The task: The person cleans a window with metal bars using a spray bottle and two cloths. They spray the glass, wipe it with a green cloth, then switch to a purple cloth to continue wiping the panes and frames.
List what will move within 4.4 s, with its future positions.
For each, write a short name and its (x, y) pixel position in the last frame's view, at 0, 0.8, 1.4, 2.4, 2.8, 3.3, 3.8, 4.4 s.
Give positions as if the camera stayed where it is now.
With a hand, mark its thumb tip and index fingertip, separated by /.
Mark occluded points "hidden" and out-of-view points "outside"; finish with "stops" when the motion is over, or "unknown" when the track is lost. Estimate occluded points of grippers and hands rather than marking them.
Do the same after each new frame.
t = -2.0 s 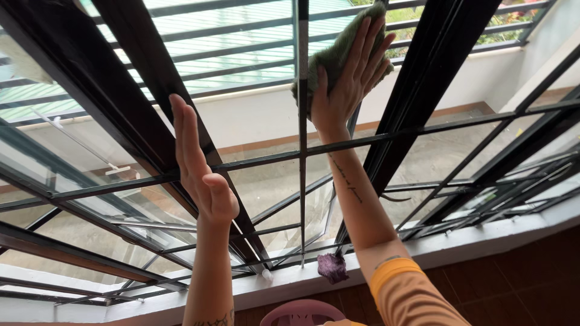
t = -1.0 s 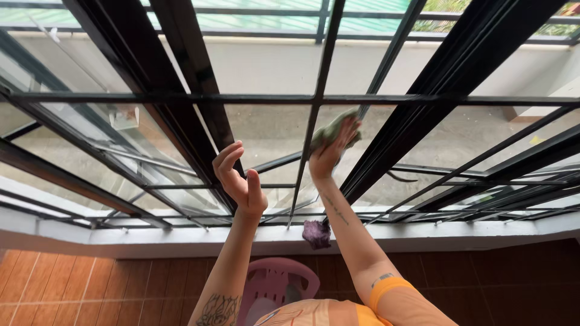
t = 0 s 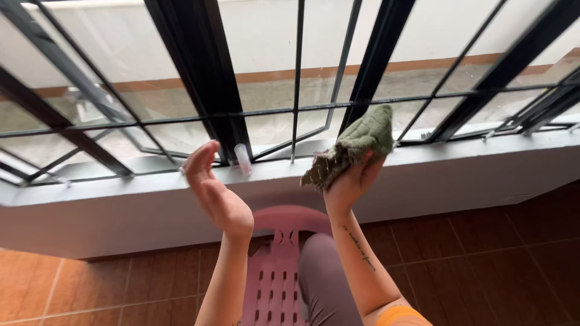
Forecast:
green cloth: (353, 145) (322, 266) (332, 239) (320, 237) (351, 208) (394, 116) (396, 86) (336, 142)
pink plastic chair: (276, 272) (276, 272) (257, 288) (211, 290) (231, 281) stops
left hand: (203, 178)/(208, 143) (255, 213)/(260, 203) (304, 237)/(296, 224) (244, 244)/(241, 234) (267, 179)/(268, 175) (299, 107)/(311, 78) (322, 71)/(318, 46) (305, 116)/(298, 117)
right hand: (369, 154)/(378, 135) (343, 209)/(340, 194) (335, 206)/(326, 201) (321, 209)/(311, 206) (356, 180)/(344, 171) (385, 99)/(391, 84) (382, 93)/(390, 78) (334, 166)/(337, 152)

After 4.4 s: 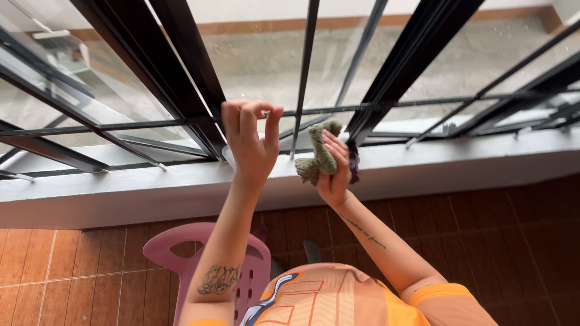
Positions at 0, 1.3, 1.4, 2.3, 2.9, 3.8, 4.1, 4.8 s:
green cloth: (319, 152) (265, 196) (256, 202) (233, 220) (236, 230) (257, 232) stops
purple cloth: (352, 163) (352, 163) (352, 163) (352, 163) (352, 163) (356, 140) outside outside
left hand: (279, 105)/(269, 107) (253, 197)/(256, 200) (238, 199)/(246, 201) (205, 228)/(207, 222) (217, 217)/(210, 213) (277, 151)/(280, 146) (250, 67)/(258, 53) (246, 22)/outside
right hand: (323, 165)/(326, 147) (270, 199)/(269, 180) (252, 222)/(257, 189) (257, 209)/(237, 207) (265, 212)/(248, 207) (367, 137)/(371, 131) outside outside

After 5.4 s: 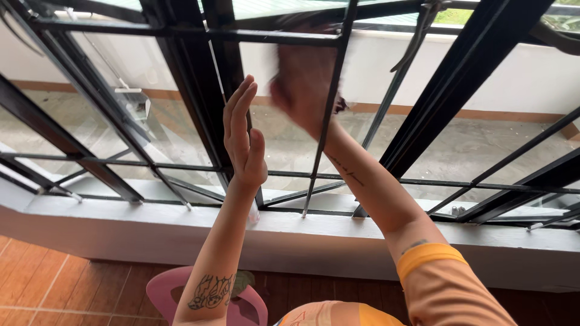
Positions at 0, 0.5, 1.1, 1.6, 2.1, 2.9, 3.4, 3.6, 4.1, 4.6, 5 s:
purple cloth: (313, 62) (382, 58) (394, 22) (317, 94) (315, 100) (354, 147) (279, 142) (302, 153) (322, 148) (282, 166) (329, 165)
left hand: (253, 129)/(251, 86) (271, 125)/(246, 74) (244, 124)/(230, 73) (245, 125)/(233, 75) (252, 137)/(249, 94) (253, 155)/(233, 121) (251, 154)/(238, 119) (249, 151)/(237, 116) (250, 147)/(232, 111) (253, 152)/(232, 117) (253, 151)/(234, 119)
right hand: (282, 85)/(285, 52) (348, 56)/(382, 31) (361, 21)/outside (295, 116)/(297, 90) (297, 122)/(292, 101) (345, 154)/(353, 141) (268, 155)/(263, 139) (285, 149)/(285, 135) (306, 145)/(312, 133) (266, 174)/(259, 171) (314, 172)/(317, 158)

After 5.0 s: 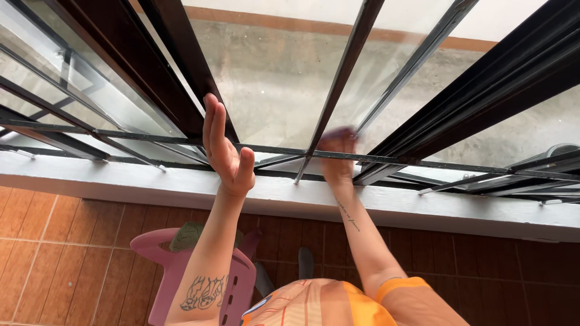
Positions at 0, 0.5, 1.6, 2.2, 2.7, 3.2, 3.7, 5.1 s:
purple cloth: (337, 140) (355, 129) (351, 108) (334, 170) (453, 147) (298, 42) (291, 32) (435, 23)
left hand: (246, 149)/(218, 105) (244, 152)/(215, 108) (245, 170)/(217, 123) (224, 199)/(216, 144) (216, 203)/(214, 137) (208, 179)/(189, 86) (203, 182)/(179, 79) (226, 179)/(200, 91)
right hand: (319, 145)/(324, 130) (360, 122)/(375, 115) (321, 114)/(330, 96) (332, 172)/(330, 164) (417, 159)/(456, 159) (261, 75)/(253, 33) (239, 69)/(215, 31) (391, 22)/outside

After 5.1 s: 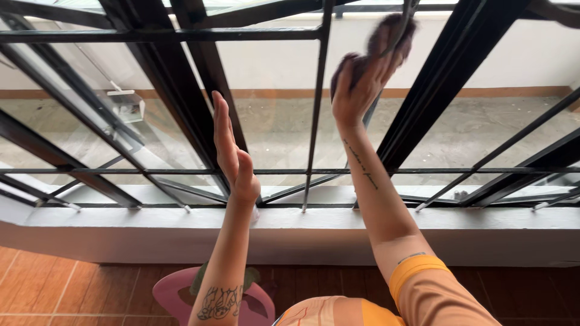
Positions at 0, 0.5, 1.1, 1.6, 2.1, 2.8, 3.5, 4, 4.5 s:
green cloth: (208, 278) (208, 278) (208, 278) (208, 278) (208, 278) (208, 278) (208, 278) (208, 278) (218, 261)
purple cloth: (376, 59) (258, 128) (360, 113) (332, 186) (317, 138) (332, 158) (313, 203) (329, 216) (329, 216)
left hand: (239, 153)/(222, 102) (242, 163)/(210, 117) (239, 180)/(223, 132) (242, 177)/(224, 133) (232, 170)/(221, 134) (237, 179)/(213, 145) (191, 227)/(183, 203) (219, 257)/(194, 246) (223, 251)/(220, 246)
right hand: (348, 61)/(378, 39) (244, 151)/(228, 138) (364, 93)/(377, 81) (327, 191)/(336, 176) (290, 139)/(295, 124) (316, 157)/(337, 152) (290, 210)/(297, 193) (237, 251)/(232, 238) (238, 253)/(239, 242)

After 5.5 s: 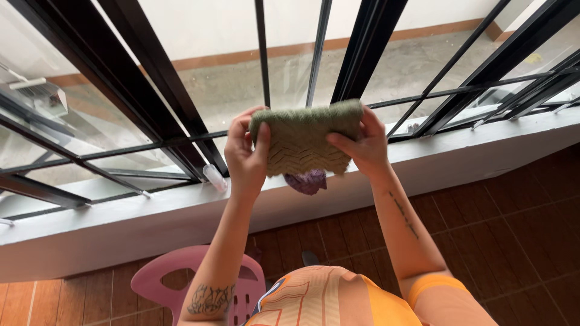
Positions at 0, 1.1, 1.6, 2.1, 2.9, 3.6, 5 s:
green cloth: (304, 139) (324, 5) outside outside outside outside (301, 42)
left hand: (269, 124)/(265, 122) (272, 10)/(273, 2) (275, 9)/outside (280, 21)/outside (282, 23)/outside (282, 45)/outside (283, 48)/outside
right hand: (328, 134)/(336, 109) (301, 36)/(307, 2) (280, 21)/outside (283, 17)/outside (248, 22)/outside (267, 42)/outside (275, 88)/(260, 64)

